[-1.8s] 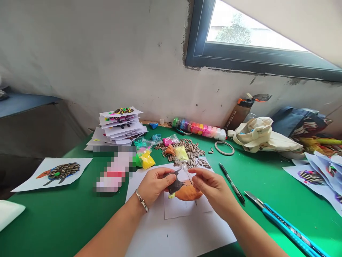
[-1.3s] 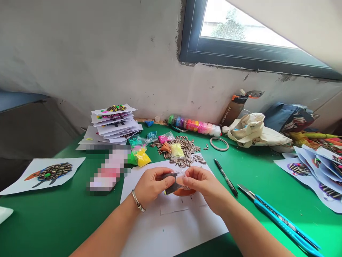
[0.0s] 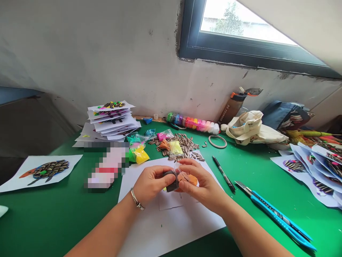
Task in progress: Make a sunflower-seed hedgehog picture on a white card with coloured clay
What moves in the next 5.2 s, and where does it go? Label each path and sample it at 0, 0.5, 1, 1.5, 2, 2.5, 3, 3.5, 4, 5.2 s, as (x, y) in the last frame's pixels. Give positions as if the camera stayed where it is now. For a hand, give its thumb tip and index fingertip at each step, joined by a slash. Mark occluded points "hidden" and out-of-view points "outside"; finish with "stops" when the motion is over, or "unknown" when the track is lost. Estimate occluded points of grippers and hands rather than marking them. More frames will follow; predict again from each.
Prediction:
plastic bag of dark grey clay: (172, 181) (173, 183) (172, 180) (173, 181) (174, 182) (175, 183) (176, 184) (167, 168) (162, 166) (157, 161)
left hand: (177, 176)/(179, 175) (178, 176)/(180, 175) (174, 171)/(175, 169) (175, 173)/(175, 171) (176, 174)/(176, 171) (175, 174)/(175, 172) (177, 177)/(179, 177) (167, 161)/(166, 162) (160, 159)/(161, 162) (182, 169)/(186, 176)
right hand: (181, 184)/(175, 173) (181, 183)/(177, 180) (179, 183)/(174, 176) (179, 182)/(179, 180) (180, 184)/(185, 186) (184, 186)/(183, 180) (187, 177)/(192, 177) (198, 157)/(195, 166) (194, 160)/(194, 170) (182, 178)/(175, 166)

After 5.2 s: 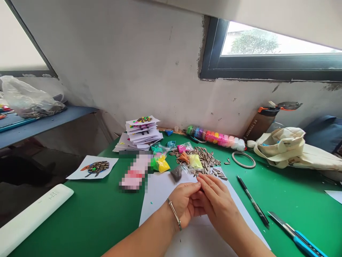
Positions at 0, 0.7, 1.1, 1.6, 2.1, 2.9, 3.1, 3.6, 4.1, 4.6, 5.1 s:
left hand: (204, 183)/(207, 191) (205, 182)/(209, 189) (201, 178)/(206, 183) (205, 184)/(209, 184) (207, 185)/(209, 186) (206, 180)/(205, 193) (206, 181)/(204, 194) (207, 182)/(205, 195) (210, 185)/(207, 196) (211, 188)/(208, 196) (212, 188)/(209, 195)
right hand: (203, 192)/(196, 179) (205, 192)/(197, 181) (207, 189)/(199, 187) (207, 190)/(203, 184) (210, 185)/(204, 176) (201, 191)/(197, 186) (203, 188)/(199, 186) (207, 187)/(203, 187) (210, 193)/(205, 193) (210, 194)/(205, 196) (209, 191)/(206, 197)

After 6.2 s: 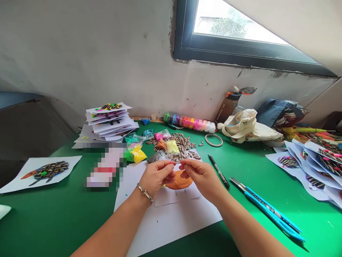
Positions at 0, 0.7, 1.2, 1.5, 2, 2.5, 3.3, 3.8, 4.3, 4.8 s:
small dark grey clay piece: (180, 164) (181, 165) (182, 165) (182, 165) (187, 163) (190, 167) (190, 174) hidden hidden hidden
small dark grey clay piece: (175, 164) (174, 164) (173, 164) (173, 164) (165, 159) (166, 158) hidden hidden hidden hidden
left hand: (177, 164)/(177, 166) (177, 164)/(175, 171) (175, 161)/(173, 171) (176, 161)/(174, 166) (168, 154)/(166, 162) (169, 156)/(167, 163) (171, 157)/(169, 164) stops
right hand: (185, 166)/(180, 166) (184, 167)/(183, 172) (185, 165)/(184, 170) (185, 166)/(181, 165) (187, 164)/(185, 166) (192, 168)/(190, 168) (191, 173)/(190, 177) (191, 174)/(187, 174) (192, 176)/(188, 180) (192, 177)/(185, 178)

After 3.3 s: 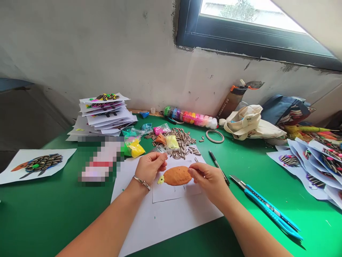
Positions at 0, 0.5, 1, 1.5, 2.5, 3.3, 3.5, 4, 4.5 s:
small dark grey clay piece: (189, 171) hidden hidden hidden hidden (183, 185) stops
right hand: (190, 170)/(189, 174) (190, 171)/(186, 170) (191, 173)/(187, 176) (191, 174)/(184, 174) (187, 181)/(181, 186) (188, 186)/(182, 186) stops

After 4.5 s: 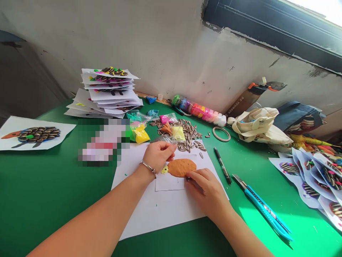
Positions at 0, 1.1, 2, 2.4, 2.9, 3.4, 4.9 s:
right hand: (191, 181)/(185, 177) (195, 188)/(187, 185) (194, 189)/(185, 180) (194, 188)/(186, 177) (195, 194)/(187, 184) (196, 198)/(188, 189) (196, 192)/(185, 181)

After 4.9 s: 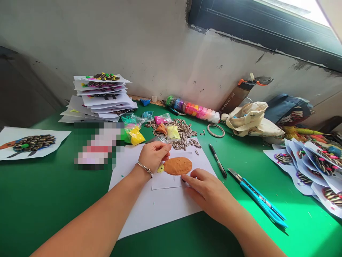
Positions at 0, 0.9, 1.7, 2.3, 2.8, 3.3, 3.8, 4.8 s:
small dark grey clay piece: hidden hidden (173, 151) (175, 152) (186, 152) (183, 152) stops
left hand: (174, 144)/(170, 151) (173, 141)/(170, 149) (176, 144)/(178, 160) (179, 144)/(181, 160) (174, 147)/(177, 155) (167, 150)/(169, 147) (169, 156)/(170, 155) (166, 157)/(171, 159)
right hand: (192, 188)/(181, 178) (194, 180)/(185, 174) (177, 154)/(172, 155) (177, 159)/(173, 155) (188, 154)/(185, 155) (186, 156)/(182, 155) (186, 156)/(183, 157) (186, 156)/(181, 159)

